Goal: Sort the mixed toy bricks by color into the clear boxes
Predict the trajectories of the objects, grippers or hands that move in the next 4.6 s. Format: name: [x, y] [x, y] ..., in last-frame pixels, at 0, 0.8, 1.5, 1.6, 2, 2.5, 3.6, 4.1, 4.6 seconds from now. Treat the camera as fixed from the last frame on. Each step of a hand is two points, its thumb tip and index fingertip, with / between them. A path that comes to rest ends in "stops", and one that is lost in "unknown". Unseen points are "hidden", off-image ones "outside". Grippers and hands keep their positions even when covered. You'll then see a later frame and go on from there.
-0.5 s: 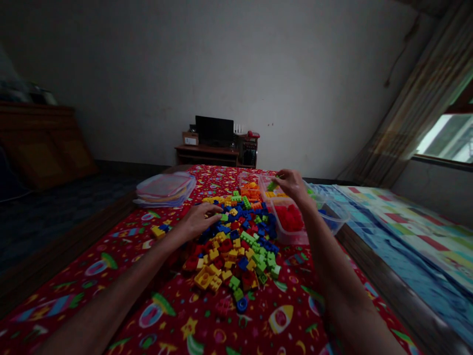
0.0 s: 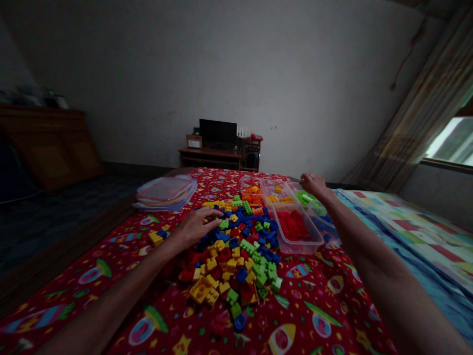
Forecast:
small green toy brick: [224, 224] [265, 194] hidden hidden hidden hidden hidden hidden hidden
yellow toy brick: hidden hidden hidden hidden hidden hidden [229, 226] [254, 200] [277, 193]
left hand: [222, 220]/[222, 218] [214, 206]/[218, 203] [199, 217]/[199, 210] [199, 217]/[199, 211] [212, 226]/[215, 218] [220, 214]/[220, 217] [221, 225]/[223, 227] [229, 234]/[232, 229] [226, 236]/[227, 231]
right hand: [298, 181]/[298, 183] [265, 199]/[270, 204] [238, 213]/[236, 213] [229, 224]/[226, 219] [244, 225]/[233, 221] [243, 216]/[234, 216] [231, 229]/[230, 225] [251, 206]/[248, 204] [273, 185]/[274, 182]

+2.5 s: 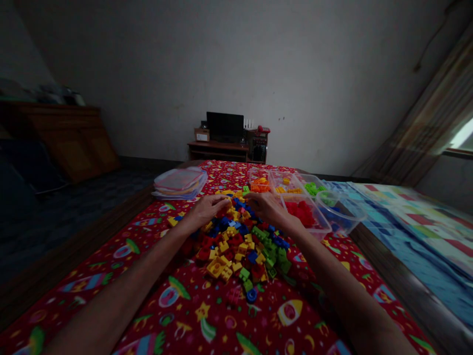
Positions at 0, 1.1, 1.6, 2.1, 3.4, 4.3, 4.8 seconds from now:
yellow toy brick: hidden [239, 214] [263, 189] [285, 183] hidden hidden hidden
yellow toy brick: hidden hidden hidden hidden [240, 195] [280, 180] [287, 181]
left hand: [231, 202]/[231, 205] [232, 212]/[233, 214] [240, 220]/[242, 216] [236, 223]/[237, 218] [242, 207]/[236, 206] [220, 193]/[224, 198] [223, 206]/[227, 210]
right hand: [253, 203]/[244, 204] [241, 216]/[240, 213] [260, 195]/[257, 193] [281, 176]/[282, 173] [244, 213]/[235, 204] [277, 177]/[279, 182] [286, 178]/[289, 180]

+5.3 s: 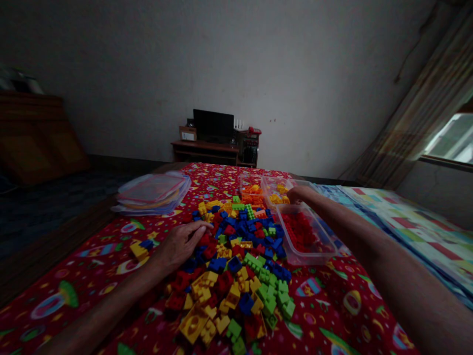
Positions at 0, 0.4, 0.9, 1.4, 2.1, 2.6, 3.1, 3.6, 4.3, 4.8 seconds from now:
yellow toy brick: hidden hidden hidden hidden hidden hidden [216, 206] [233, 214] [277, 199] hidden
left hand: [207, 227]/[213, 231] [206, 228]/[213, 229] [204, 221]/[211, 221] [176, 303]/[177, 248] [227, 232]/[230, 212] [220, 201]/[215, 208] [219, 213]/[215, 213] [226, 216]/[226, 217] [188, 224]/[196, 215] [157, 234]/[166, 231]

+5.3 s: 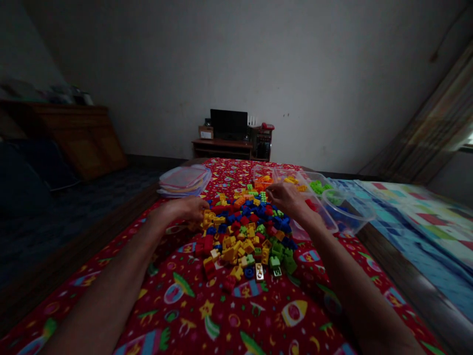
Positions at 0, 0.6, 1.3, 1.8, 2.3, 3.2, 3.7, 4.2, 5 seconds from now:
yellow toy brick: hidden [226, 222] [229, 207] [241, 195] [291, 174] hidden hidden hidden hidden
yellow toy brick: hidden hidden hidden hidden hidden [216, 209] [235, 208] [244, 197] [279, 183]
left hand: [201, 220]/[204, 220] [222, 226]/[221, 225] [237, 212]/[241, 204] [249, 202]/[247, 190] unknown
right hand: [269, 193]/[268, 201] [248, 210]/[246, 217] [239, 215]/[238, 212] [240, 211]/[232, 205] [287, 177]/[286, 172] [254, 213]/[248, 211] [250, 212]/[238, 199] [247, 199]/[250, 209] [282, 188]/[281, 196]

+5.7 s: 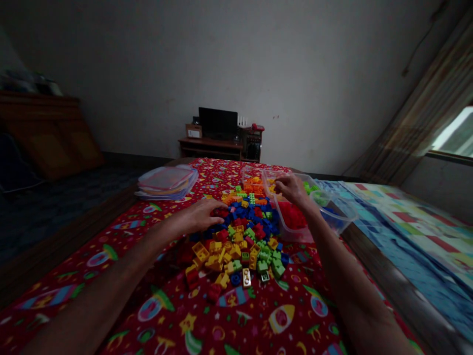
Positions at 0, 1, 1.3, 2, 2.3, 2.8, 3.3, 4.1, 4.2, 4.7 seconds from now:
blue toy brick: hidden hidden hidden [241, 205] [277, 185] hidden hidden hidden hidden hidden
blue toy brick: hidden hidden hidden hidden hidden hidden hidden [236, 207] [237, 207] [261, 196]
left hand: [223, 220]/[229, 210] [224, 222]/[232, 215] [229, 212]/[231, 210] [240, 205]/[236, 199] [231, 206]/[230, 199] [213, 226]/[221, 221] [219, 227]/[227, 218] [233, 213]/[231, 215] [237, 213]/[230, 220] [224, 207]/[221, 213]
right hand: [277, 184]/[272, 189] [248, 209]/[241, 202] [249, 206]/[246, 202] [244, 204]/[237, 200] [277, 186]/[272, 182] [331, 186]/[330, 181] [261, 204]/[253, 202] [249, 214]/[237, 202] [243, 216]/[233, 204] [260, 202]/[255, 196]

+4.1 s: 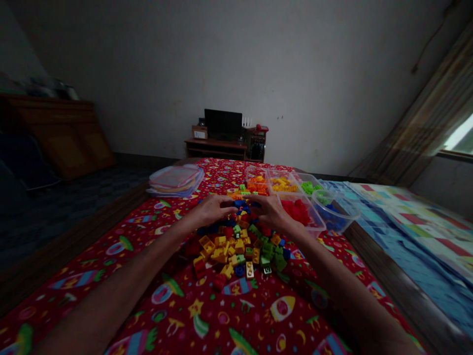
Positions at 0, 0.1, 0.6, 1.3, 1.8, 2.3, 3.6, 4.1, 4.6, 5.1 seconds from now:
blue toy brick: [239, 204] [241, 203] [263, 193] hidden hidden hidden hidden hidden hidden hidden
yellow toy brick: hidden hidden hidden hidden hidden hidden [243, 217] [241, 217] [245, 209] [248, 201]
left hand: [237, 209]/[235, 212] [241, 209]/[234, 216] [228, 204]/[225, 209] [213, 206]/[214, 204] [220, 208]/[218, 204] [245, 203]/[243, 204] [225, 236]/[236, 225] [218, 225]/[231, 219] [221, 229]/[233, 224] [226, 218]/[230, 215]
right hand: [253, 210]/[241, 199] [247, 212]/[238, 201] [263, 199]/[258, 193] [316, 181]/[315, 180] [282, 192]/[276, 191] [249, 211]/[244, 203] [247, 234]/[246, 233] [242, 227]/[241, 228] [225, 240]/[221, 236] [242, 213]/[239, 206]

